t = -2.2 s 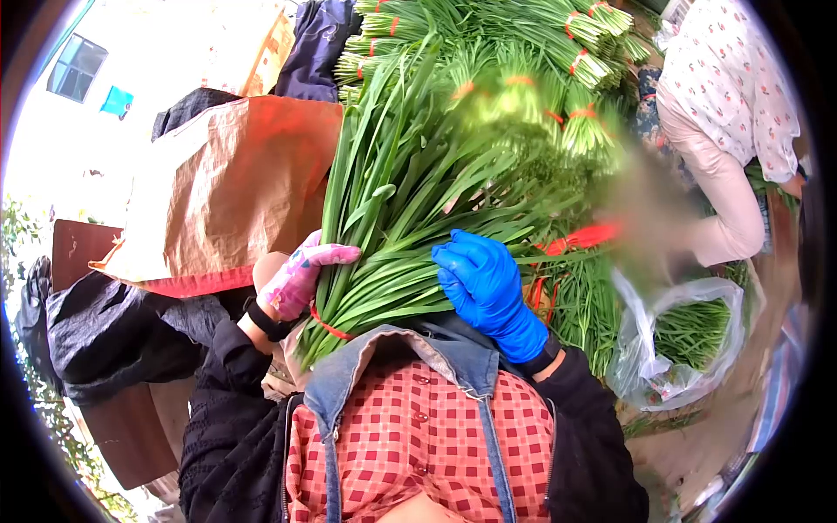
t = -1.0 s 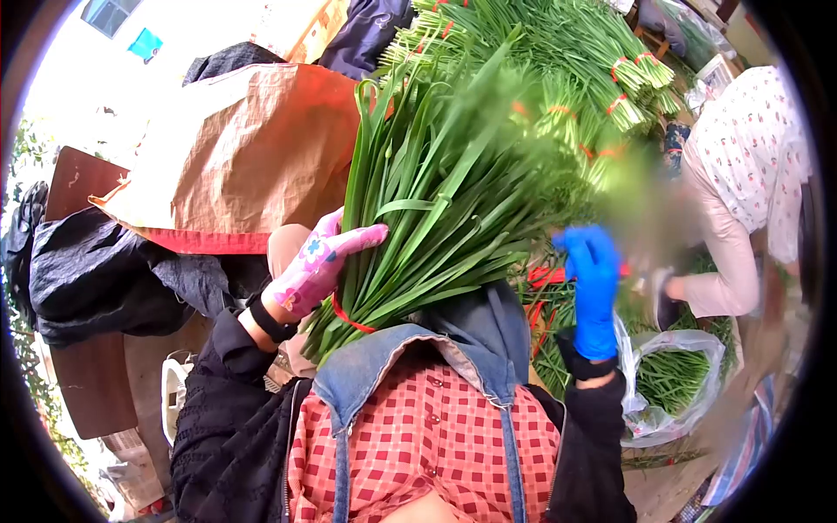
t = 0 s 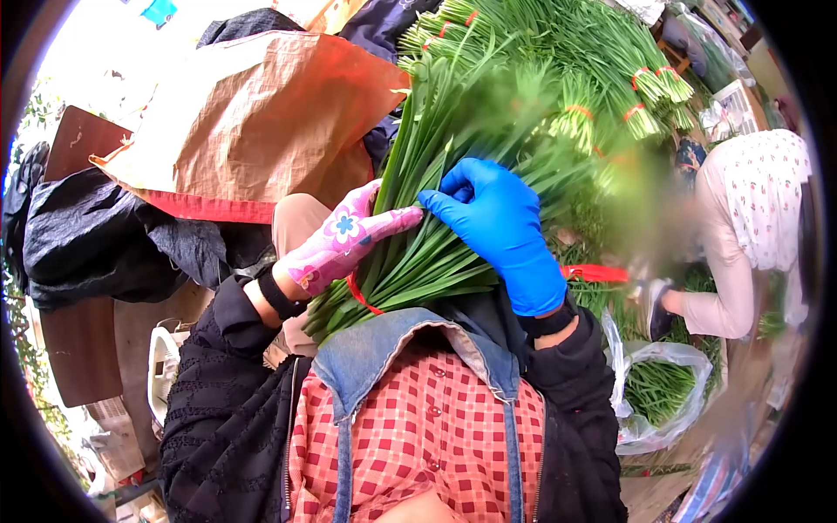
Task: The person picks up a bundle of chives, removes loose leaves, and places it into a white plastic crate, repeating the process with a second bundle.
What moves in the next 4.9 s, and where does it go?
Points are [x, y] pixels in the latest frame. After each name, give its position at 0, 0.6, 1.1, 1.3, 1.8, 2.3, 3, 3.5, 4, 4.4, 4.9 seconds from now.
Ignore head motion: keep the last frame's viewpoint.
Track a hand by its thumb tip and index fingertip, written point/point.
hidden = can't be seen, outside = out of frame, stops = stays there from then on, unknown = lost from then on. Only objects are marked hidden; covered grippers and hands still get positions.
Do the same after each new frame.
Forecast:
bundle of chives with red band: [425, 209] [440, 192] [444, 179] [453, 183] [444, 181] [431, 168] [428, 167] [429, 180] [437, 185] [450, 195] [436, 206]
left hand: [423, 211]/[429, 194] [407, 202]/[413, 182] [406, 169]/[426, 164] [412, 172]/[417, 161] [397, 179]/[407, 180] [397, 202]/[414, 170] [410, 215]/[418, 185] [402, 211]/[411, 182] [402, 210]/[412, 195] [412, 227]/[416, 201] [401, 195]/[416, 195]
right hand: [425, 199]/[449, 190] [433, 251]/[444, 247] [404, 267]/[407, 243] [399, 261]/[405, 260] [437, 262]/[441, 255] [458, 240]/[467, 190] [429, 224]/[440, 193] [449, 238]/[463, 208] [476, 208]/[476, 195] [597, 208]/[606, 185] [461, 263]/[464, 226]

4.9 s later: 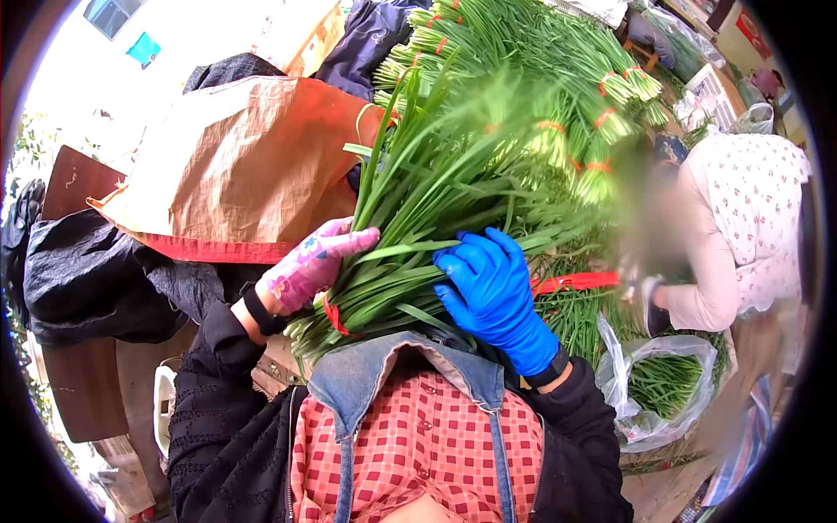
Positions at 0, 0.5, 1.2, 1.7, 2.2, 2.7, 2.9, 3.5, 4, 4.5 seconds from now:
bundle of chives with red band: [412, 235] [417, 239] [423, 233] [432, 204] [451, 254] [437, 250] [430, 255] [438, 250] [425, 245] [419, 246]
left hand: [379, 229]/[394, 228] [388, 234]/[403, 226] [381, 248]/[398, 234] [381, 259]/[399, 200] [408, 308]/[466, 291] [408, 345]/[454, 335] [392, 252]/[382, 186] [430, 257]/[413, 209] [408, 223]/[417, 211] [393, 226]/[395, 202]
right hand: [442, 286]/[440, 252] [498, 218]/[499, 175] [502, 154]/[491, 157] [600, 229]/[600, 210] [668, 263]/[661, 248] [439, 281]/[454, 252] [445, 287]/[457, 257] [467, 224]/[471, 227] [505, 226]/[494, 223] [508, 291]/[513, 246]

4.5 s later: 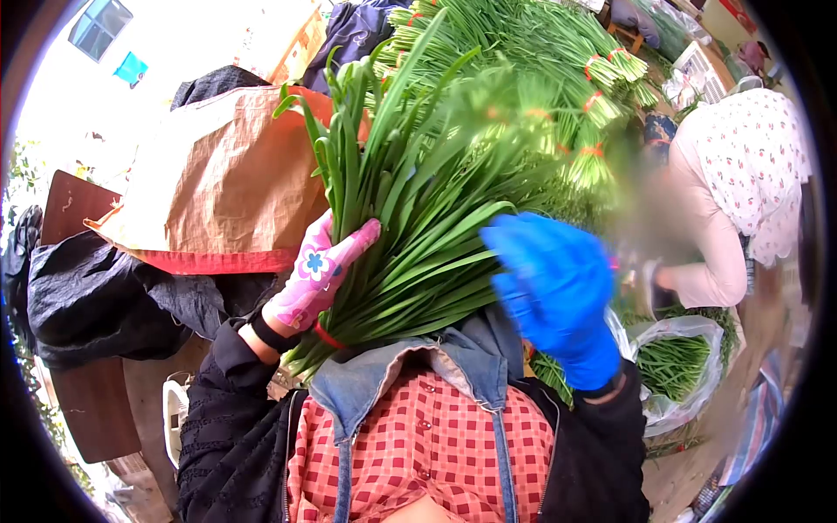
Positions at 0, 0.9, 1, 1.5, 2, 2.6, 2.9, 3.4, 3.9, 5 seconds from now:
bundle of chives with red band: [405, 242] [399, 239] [401, 241] [412, 237] [481, 244] [416, 273] [359, 248] [264, 214] [147, 284] [177, 250]
left hand: [377, 223]/[379, 200] [368, 216]/[378, 206] [373, 219]/[381, 207] [400, 250]/[393, 213] [437, 311]/[453, 234] [360, 329]/[358, 256] [332, 298]/[352, 272] [216, 251]/[232, 212] [138, 279]/[118, 262] [201, 251]/[143, 262]
right hand: [493, 280]/[495, 234] [507, 242]/[506, 213] [501, 229]/[506, 187] [486, 191]/[492, 180] [546, 276]/[554, 220] [471, 257]/[476, 209] [416, 306]/[368, 274] [290, 227]/[242, 156] [173, 290]/[128, 238] [150, 270]/[150, 267]

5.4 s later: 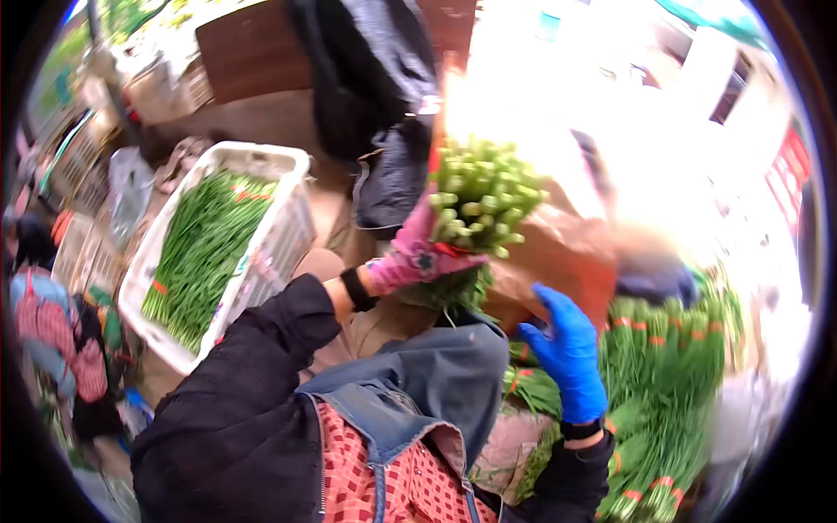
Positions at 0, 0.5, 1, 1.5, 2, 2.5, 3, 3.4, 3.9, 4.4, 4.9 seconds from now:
bundle of chives with red band: [471, 235] [434, 221] [332, 224] [282, 214] [272, 125] [177, 266] [169, 259] [170, 243] [336, 218] stops
bundle of chives with red band: [536, 390] [536, 390] [536, 390] [536, 390] [536, 390] [536, 390] [536, 390] [536, 390] [536, 390] [536, 390] [551, 376]
left hand: [486, 251]/[482, 184] [356, 160]/[370, 140] [263, 198]/[259, 179] [176, 191]/[184, 173] [159, 318]/[144, 312] [166, 328]/[163, 326] [169, 328]/[164, 325] [174, 266]/[162, 257] [168, 250]/[171, 244] [335, 258]/[339, 237] [362, 305]/[374, 286]
right hand: [524, 328]/[542, 283] [373, 201]/[382, 174] [278, 202]/[284, 176] [205, 247]/[209, 173] [194, 166]/[167, 143] [176, 276]/[155, 281] [172, 272]/[150, 270] [248, 224]/[233, 210] [533, 353]/[538, 347] [516, 371]/[508, 383] [520, 374]/[515, 376]

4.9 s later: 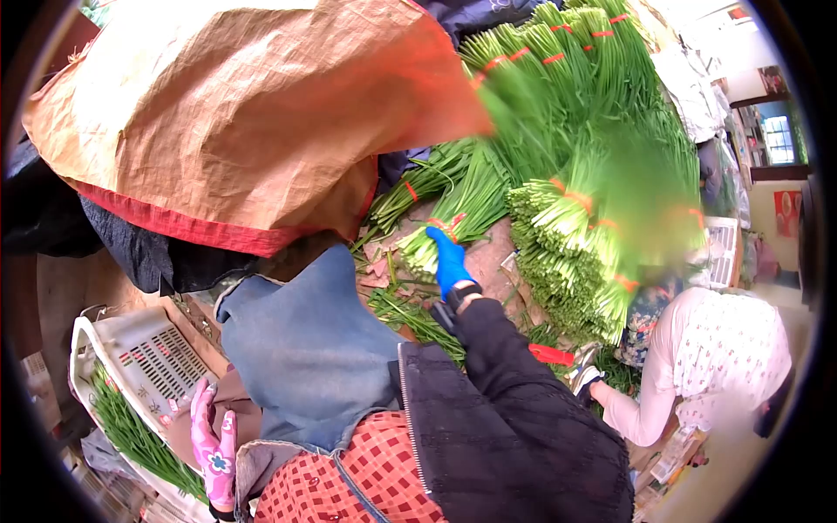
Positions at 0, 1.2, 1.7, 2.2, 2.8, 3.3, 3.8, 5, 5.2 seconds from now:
bundle of chives with red band: [468, 207] outside [308, 454] [294, 424] [235, 398] [238, 454] [222, 435] [224, 421] [229, 434]
left hand: [228, 415]/[211, 387] outside/[194, 451] [249, 438]/[266, 423] [287, 461]/[246, 404] [220, 435]/[217, 400] [247, 456]/[234, 419] [219, 439]/[219, 401] [211, 423]/[213, 391] [240, 450]/[216, 392]
right hand: [432, 226]/[429, 227] [446, 521]/[402, 458] [516, 355]/[491, 353] [347, 345]/[325, 320] [360, 336]/[347, 310] [273, 409]/[218, 405] [329, 412]/[306, 395] [307, 404]/[292, 391] [292, 408]/[275, 398]

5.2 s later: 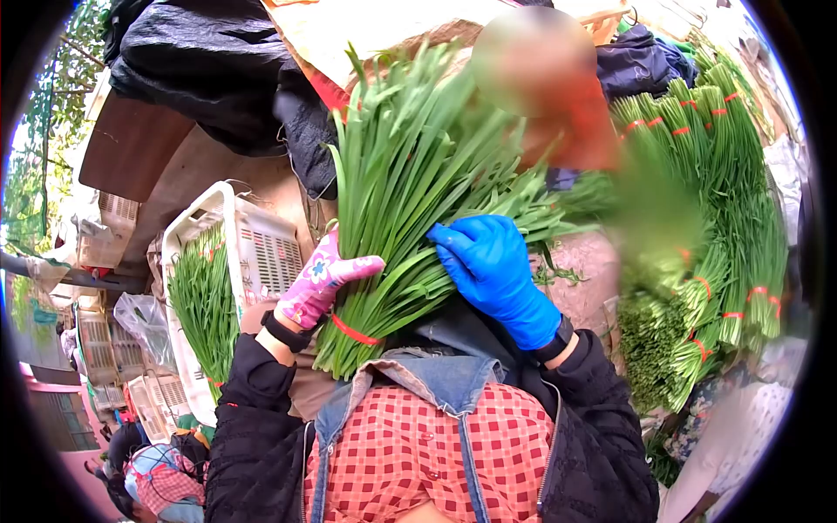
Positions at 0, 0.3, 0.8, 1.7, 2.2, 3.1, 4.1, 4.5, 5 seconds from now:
left hand: [382, 256]/[382, 223] [384, 248]/[385, 225] [373, 250]/[379, 234] [364, 250]/[374, 244] [364, 247]/[367, 226] [359, 235]/[363, 207] [374, 237]/[382, 215] [384, 235]/[395, 216] [400, 239]/[407, 213]
right hand: [443, 250]/[441, 229] [442, 252]/[439, 237] [459, 221]/[448, 193] [459, 133]/[456, 112] [532, 138]/[537, 136] [430, 215]/[454, 170] [517, 192]/[523, 144] [432, 190]/[418, 163] [457, 232]/[446, 204]

